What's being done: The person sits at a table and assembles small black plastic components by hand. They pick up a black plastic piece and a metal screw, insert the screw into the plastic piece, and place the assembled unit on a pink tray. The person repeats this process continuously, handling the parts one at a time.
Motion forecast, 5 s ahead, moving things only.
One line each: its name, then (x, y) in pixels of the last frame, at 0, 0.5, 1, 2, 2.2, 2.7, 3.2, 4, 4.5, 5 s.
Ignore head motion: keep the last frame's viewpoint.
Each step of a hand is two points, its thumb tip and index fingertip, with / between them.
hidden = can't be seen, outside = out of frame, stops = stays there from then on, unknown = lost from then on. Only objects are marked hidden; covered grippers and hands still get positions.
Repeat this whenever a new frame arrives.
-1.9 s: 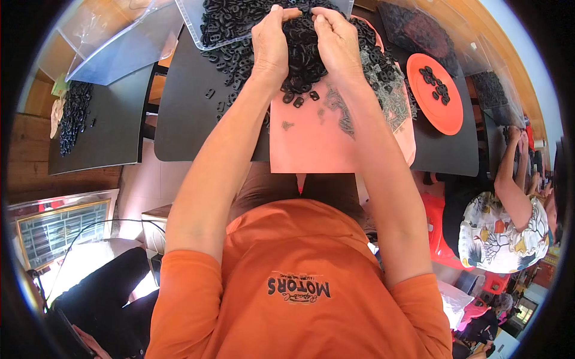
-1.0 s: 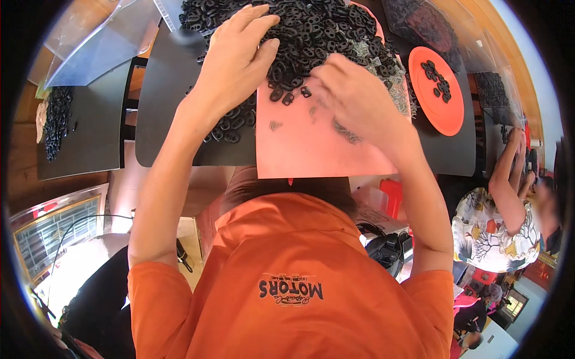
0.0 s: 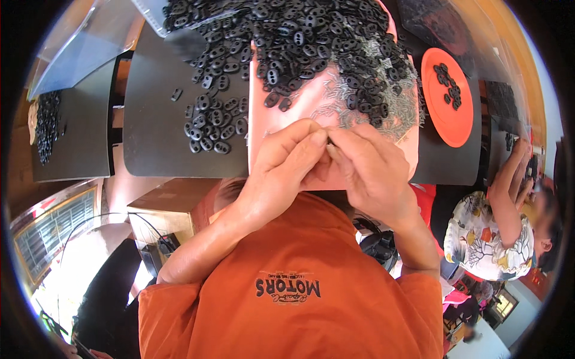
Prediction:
black plastic cord-lock insert: (329, 140) (298, 136) (324, 193) (328, 181) (326, 178) (329, 165) (327, 141) (328, 145) (325, 155) (330, 164)
small metal spring: hidden hidden hidden hidden hidden hidden (337, 121) (330, 127) (331, 148) hidden
left hand: (318, 129)/(329, 152) (284, 118)/(295, 134) (315, 205)/(309, 202) (313, 179)/(310, 183) (311, 177)/(309, 182) (318, 167)/(311, 173) (326, 147)/(331, 150) (324, 149)/(330, 152) (319, 156)/(318, 166) (322, 166)/(316, 171)
right hand: (337, 158)/(329, 128) (309, 155)/(308, 116) (320, 198)/(343, 200) (335, 137)/(330, 128) (329, 137)/(328, 129) (336, 117)/(326, 104) (340, 124)/(341, 122) (332, 133)/(335, 134) (334, 150)/(343, 149) (338, 161)/(338, 158)

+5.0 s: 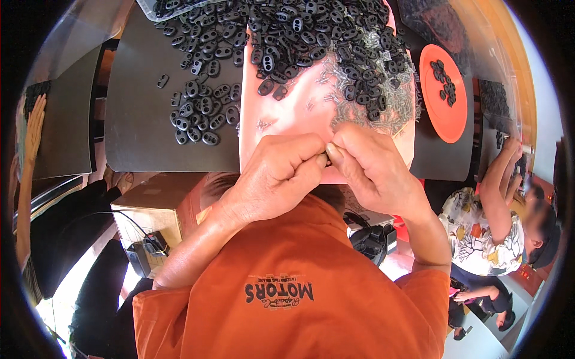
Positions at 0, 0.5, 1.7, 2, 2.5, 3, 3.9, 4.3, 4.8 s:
black plastic cord-lock insert: (326, 159) (331, 159) (326, 158) (328, 159) (330, 149) (324, 140) (330, 155) (328, 157) (330, 148)
black oval cord-lock shell: (266, 87) (266, 87) (300, 99) (313, 130) (331, 131) (342, 133) (348, 145) (348, 140) (348, 134)
left hand: (318, 161)/(311, 166) (318, 160)/(316, 168) (313, 160)/(312, 168) (317, 160)/(320, 169) (320, 153)/(330, 153) (318, 146)/(326, 144) (320, 156)/(323, 170) (318, 153)/(331, 163) (318, 147)/(321, 165)
right hand: (335, 156)/(335, 152) (300, 85)/(290, 72) (297, 95)/(304, 97) (316, 125)/(309, 126) (337, 125)/(329, 121) (343, 137)/(349, 130) (353, 135)/(355, 148) (330, 143)/(337, 145) (332, 143)/(327, 136)

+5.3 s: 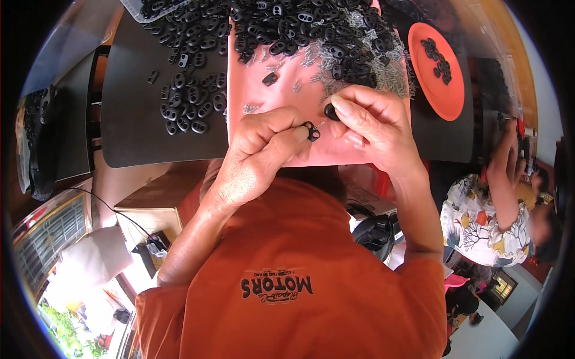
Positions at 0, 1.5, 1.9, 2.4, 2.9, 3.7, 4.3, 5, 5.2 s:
black plastic cord-lock insert: (311, 132) (312, 146) (313, 144) (315, 141) (314, 143) (312, 136) (306, 130) (313, 136) (315, 136)
black oval cord-lock shell: (332, 112) (327, 136) (327, 131) (331, 129) (332, 129) (321, 125) (311, 121) (332, 120) (330, 126)
left hand: (300, 133)/(313, 140) (303, 148)/(306, 159) (304, 147)/(307, 156) (306, 145)/(307, 153) (306, 147)/(307, 158) (301, 139)/(308, 151) (295, 137)/(302, 149) (301, 138)/(306, 152) (306, 138)/(308, 152)
right hand: (339, 102)/(327, 112) (331, 125)/(327, 131) (330, 122)/(329, 129) (334, 118)/(332, 126) (339, 117)/(332, 123) (317, 127)/(304, 118) (316, 125)/(318, 123) (337, 119)/(340, 132) (333, 124)/(341, 136)

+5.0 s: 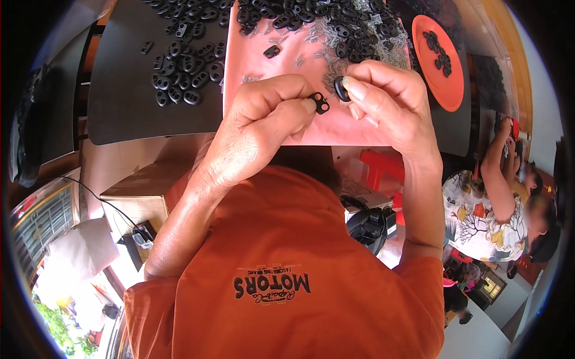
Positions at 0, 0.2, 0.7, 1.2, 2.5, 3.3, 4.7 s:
black plastic cord-lock insert: (320, 103) (322, 104) (321, 107) (318, 115) (316, 123) (320, 120) hidden
black oval cord-lock shell: (341, 88) (338, 94) (328, 99) (325, 110) (319, 127) (322, 126) hidden
left hand: (307, 105)/(312, 121) (313, 105)/(314, 121) (314, 109)/(313, 124) (311, 118)/(309, 135) (305, 114)/(300, 136) (300, 114)/(291, 137) (327, 141)/(296, 145)
right hand: (347, 86)/(349, 102) (342, 91)/(349, 107) (331, 97)/(346, 112) (329, 108)/(336, 121) (310, 142)/(329, 112) (330, 111)/(341, 122) (302, 73)/(296, 57)

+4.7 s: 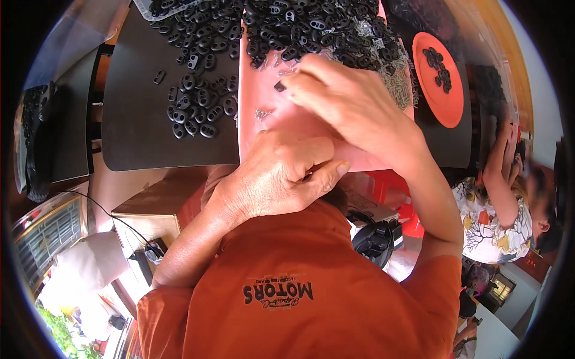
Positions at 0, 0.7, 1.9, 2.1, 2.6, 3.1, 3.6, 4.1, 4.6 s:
black plastic cord-lock insert: (280, 86) (315, 124) (334, 188) (329, 172) (318, 135) (318, 136) (311, 125) (307, 116) (308, 120)
left hand: (337, 167)/(308, 172) (314, 127)/(312, 134) (323, 182)/(333, 192) (313, 179)/(320, 185) (313, 135)/(303, 147) (308, 145)/(301, 149) (310, 130)/(311, 140) (308, 119)/(309, 135) (309, 125)/(310, 138)
right hand: (311, 103)/(305, 87) (326, 124)/(327, 122) (330, 174)/(355, 179) (319, 164)/(345, 171) (286, 67)/(277, 59) (296, 88)/(288, 75) (319, 83)/(306, 66) (329, 106)/(331, 105) (315, 109)/(324, 112)

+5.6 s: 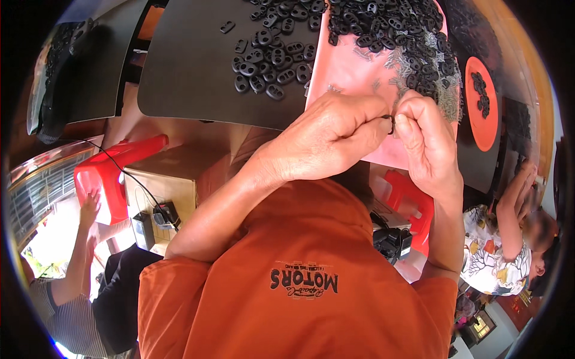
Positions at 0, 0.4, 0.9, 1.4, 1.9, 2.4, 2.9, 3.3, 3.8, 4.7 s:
left hand: (383, 128)/(372, 138) (386, 133)/(371, 142) (373, 133)/(366, 137) (388, 127)/(380, 131) (389, 124)/(376, 129) (391, 123)/(379, 129) (389, 124)/(379, 127) (391, 125)/(381, 127) (382, 128)/(378, 130) (384, 121)/(391, 110)
right hand: (392, 119)/(400, 115) (387, 123)/(397, 122) (387, 122)/(396, 124) (409, 118)/(408, 121) (411, 112)/(408, 114) (411, 113)/(408, 114) (411, 114)/(407, 115) (412, 116)/(408, 115) (403, 118)/(402, 119) (402, 115)/(401, 118)

